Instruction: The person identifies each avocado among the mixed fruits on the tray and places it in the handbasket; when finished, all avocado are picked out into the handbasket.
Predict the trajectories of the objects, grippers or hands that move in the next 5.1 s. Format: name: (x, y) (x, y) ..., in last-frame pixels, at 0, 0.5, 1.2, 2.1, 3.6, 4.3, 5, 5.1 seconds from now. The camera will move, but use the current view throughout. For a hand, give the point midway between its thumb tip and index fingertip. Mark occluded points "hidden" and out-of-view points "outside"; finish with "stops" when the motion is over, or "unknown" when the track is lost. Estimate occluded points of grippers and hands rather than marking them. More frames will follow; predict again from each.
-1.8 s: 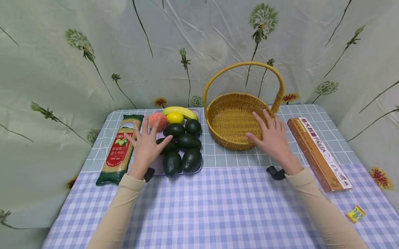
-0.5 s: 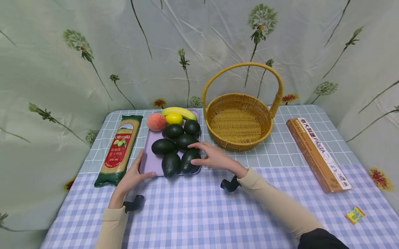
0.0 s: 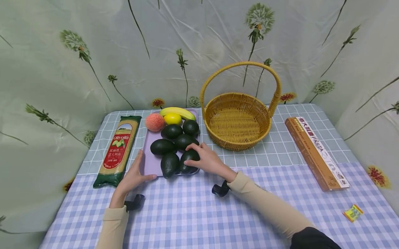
dark green avocado: (190, 161) (192, 159) (222, 115) (221, 110) (219, 112) stops
dark green avocado: (170, 165) (170, 165) (170, 165) (170, 165) (170, 165) (170, 165) (182, 161) (187, 157)
dark green avocado: (163, 147) (163, 147) (163, 147) (163, 147) (163, 147) (163, 147) (166, 160) (174, 160)
right hand: (183, 158) (190, 153) (223, 111) (219, 106) (186, 140) (161, 164) (174, 159) (180, 155)

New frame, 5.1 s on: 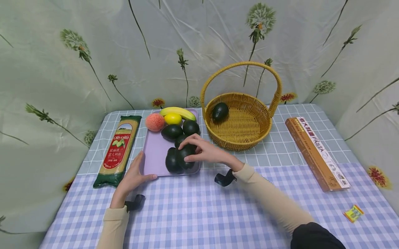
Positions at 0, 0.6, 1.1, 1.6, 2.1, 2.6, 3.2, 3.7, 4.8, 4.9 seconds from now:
dark green avocado: (188, 157) (222, 120) (235, 104) (237, 105) (235, 109) stops
dark green avocado: (174, 160) (173, 165) (173, 165) (173, 165) (173, 165) (173, 165) (173, 165) (173, 165) (180, 157) (188, 146)
right hand: (180, 156) (220, 118) (233, 100) (234, 101) (236, 104) (237, 103) (207, 129) (179, 157) (178, 160) (187, 149)

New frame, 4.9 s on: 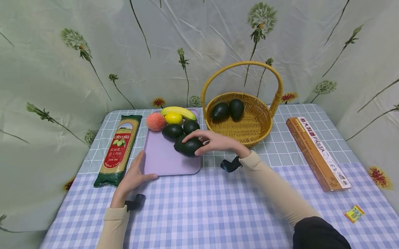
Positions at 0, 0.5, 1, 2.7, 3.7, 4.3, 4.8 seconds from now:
dark green avocado: (188, 145) (239, 113) (250, 107) (252, 116) stops
dark green avocado: (187, 144) (187, 144) (187, 144) (187, 144) (186, 144) (187, 144) (200, 129)
right hand: (187, 148) (235, 110) (247, 104) (214, 121) (181, 148) (182, 147) (198, 128)

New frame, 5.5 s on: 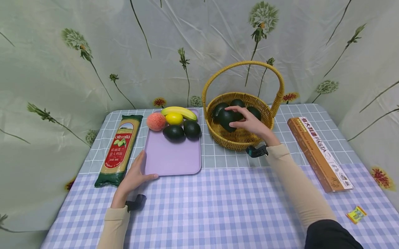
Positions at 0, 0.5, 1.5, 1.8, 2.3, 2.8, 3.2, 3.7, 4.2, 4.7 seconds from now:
dark green avocado: (228, 119) (224, 123) (219, 126) stops
dark green avocado: (192, 130) (192, 130) (192, 130) (192, 130) (192, 130) (190, 130) (189, 128) (198, 123) (232, 119) (240, 121)
right hand: (227, 117) (222, 121) (219, 119) (201, 125) (182, 129) (182, 131) (182, 129) (192, 124) (229, 117) (235, 119)

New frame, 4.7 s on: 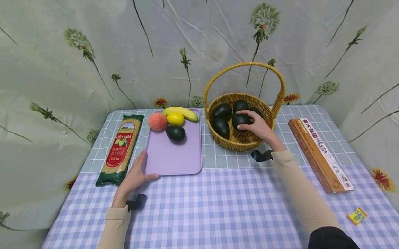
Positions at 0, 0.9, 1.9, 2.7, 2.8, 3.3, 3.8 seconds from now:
dark green avocado: (175, 133) (175, 133) (175, 134) (176, 134) (176, 134) (195, 128) (240, 122)
right hand: (236, 119) (222, 120) (173, 131) (169, 135) (170, 134) (191, 128) (237, 122)

